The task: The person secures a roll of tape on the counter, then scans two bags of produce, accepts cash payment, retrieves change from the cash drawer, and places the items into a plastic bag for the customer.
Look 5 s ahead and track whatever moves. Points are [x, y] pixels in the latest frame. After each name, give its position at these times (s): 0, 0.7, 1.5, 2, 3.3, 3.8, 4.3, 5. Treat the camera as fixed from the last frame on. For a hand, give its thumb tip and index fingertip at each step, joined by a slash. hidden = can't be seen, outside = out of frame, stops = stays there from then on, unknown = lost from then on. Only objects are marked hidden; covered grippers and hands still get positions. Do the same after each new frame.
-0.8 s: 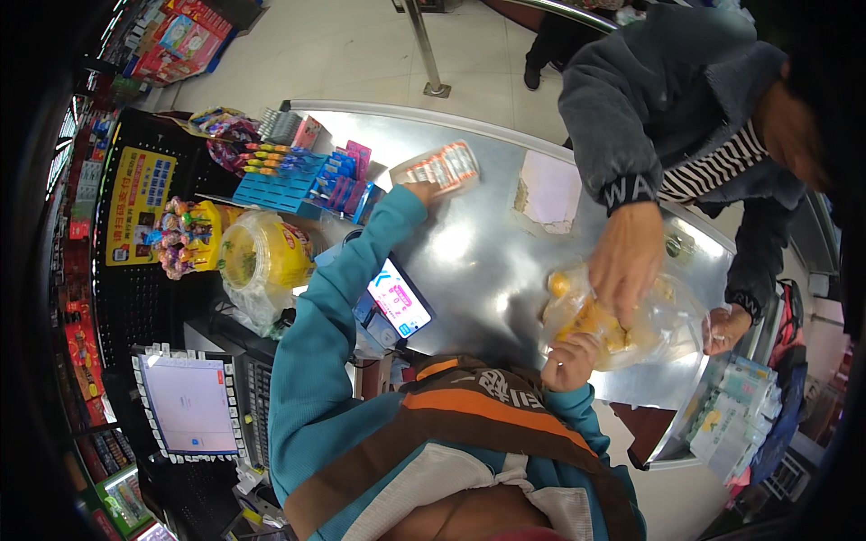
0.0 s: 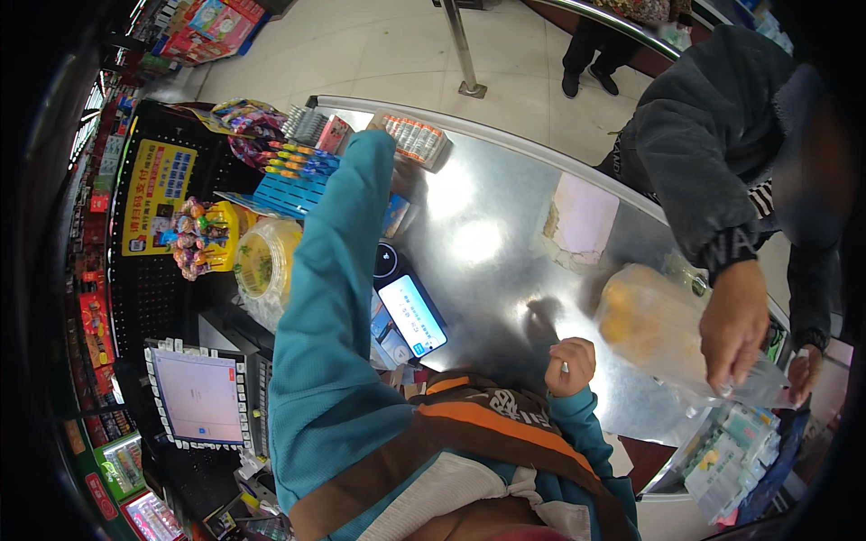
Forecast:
small blue display box of packets: [396, 215] [374, 217] [382, 208] [379, 210] [374, 203] stops
black smartphone: hidden hidden hidden hidden [313, 482] [307, 470] [308, 462] [316, 482]
left hand: [386, 161]/[385, 155] [354, 223]/[362, 184] [362, 227]/[364, 179] [365, 224]/[351, 168] [323, 470]/[310, 479] [323, 445]/[305, 455] [315, 441]/[294, 451] [311, 476]/[290, 479]
right hand: [561, 350]/[555, 352] [552, 350]/[546, 351] [551, 359]/[544, 361] [550, 366]/[543, 367] [452, 443]/[448, 433] [407, 447]/[407, 438] [365, 446]/[365, 439] [334, 480]/[332, 472]

